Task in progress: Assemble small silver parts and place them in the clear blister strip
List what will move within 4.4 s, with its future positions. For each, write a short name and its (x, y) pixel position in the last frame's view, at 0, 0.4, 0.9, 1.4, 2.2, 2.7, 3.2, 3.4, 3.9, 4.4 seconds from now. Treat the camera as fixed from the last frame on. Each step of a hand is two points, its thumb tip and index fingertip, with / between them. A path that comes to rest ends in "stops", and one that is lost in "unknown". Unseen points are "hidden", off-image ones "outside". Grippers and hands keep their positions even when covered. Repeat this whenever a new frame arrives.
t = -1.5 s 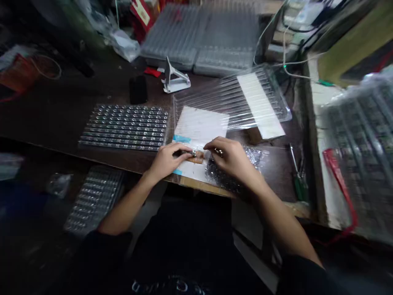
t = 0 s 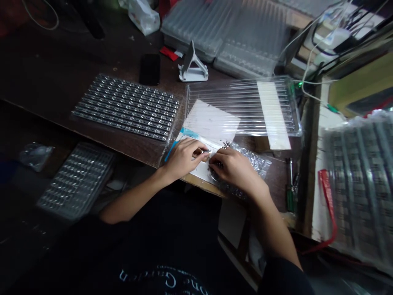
clear ribbed plastic tray lid: (243, 109) (243, 109) (243, 109) (243, 109) (243, 109) (247, 108) outside outside (127, 67) (138, 107)
small silver part: (206, 152) (209, 152) (203, 147) (191, 141) hidden hidden hidden hidden hidden hidden
left hand: (207, 153)/(206, 151) (207, 154)/(205, 153) (202, 148)/(202, 138) (188, 144)/(190, 129) (176, 94)/(177, 95) (170, 125)/(175, 124) (88, 114)/(47, 9) (37, 82)/outside (38, 71)/(45, 64) (80, 88)/(83, 88)
right hand: (213, 163)/(211, 164) (225, 152)/(221, 154) (213, 148)/(208, 149) (202, 158)/(196, 156) (207, 156)/(200, 151) (254, 132)/(249, 130) unknown

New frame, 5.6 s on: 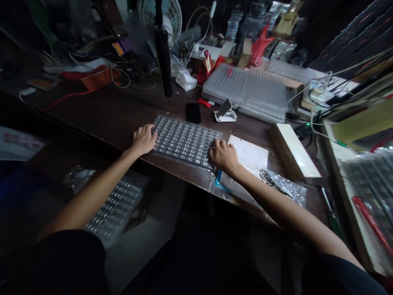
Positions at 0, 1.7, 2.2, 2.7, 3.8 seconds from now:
clear ribbed plastic tray lid: (185, 141) hidden (125, 193) (101, 200) (119, 201)
blister tray filled with silver parts: (185, 143) hidden (125, 194) (101, 202) (119, 202)

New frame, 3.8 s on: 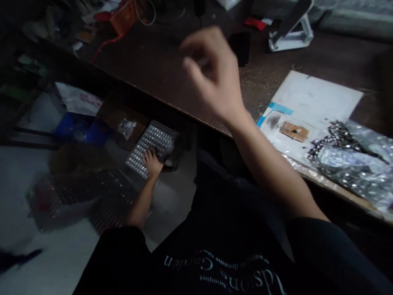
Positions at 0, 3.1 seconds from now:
clear ribbed plastic tray lid: (152, 149) (132, 157)
blister tray filled with silver parts: (152, 150) (132, 157)
left hand: (164, 157)/(153, 148) (136, 166)/(141, 163)

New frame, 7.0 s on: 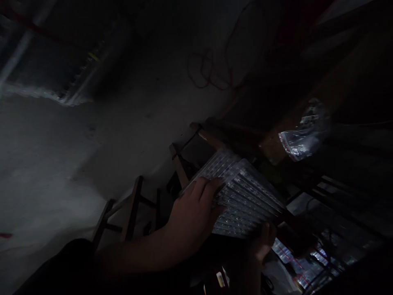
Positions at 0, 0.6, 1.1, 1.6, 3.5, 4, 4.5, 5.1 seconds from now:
clear ribbed plastic tray lid: (247, 201) (246, 198) (245, 198) (250, 207) hidden hidden hidden outside
blister tray filled with silver parts: (247, 202) (246, 199) (245, 199) (250, 209) hidden hidden hidden outside
stack of filled blister trays: (233, 193) (235, 190) (233, 190) (243, 201) hidden hidden hidden outside
left hand: (217, 204)/(220, 182) (222, 196)/(222, 171) (221, 196)/(223, 177) (221, 202)/(223, 183) unknown

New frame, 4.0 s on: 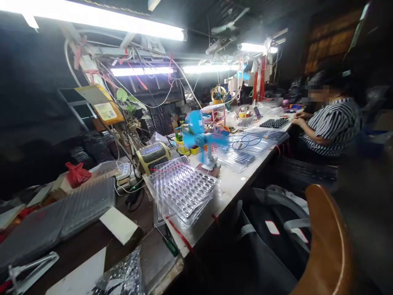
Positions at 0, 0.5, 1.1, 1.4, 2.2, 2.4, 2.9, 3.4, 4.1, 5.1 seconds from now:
black smartphone: hidden outside (65, 254) (78, 251) (77, 257) (78, 258) (77, 263) stops

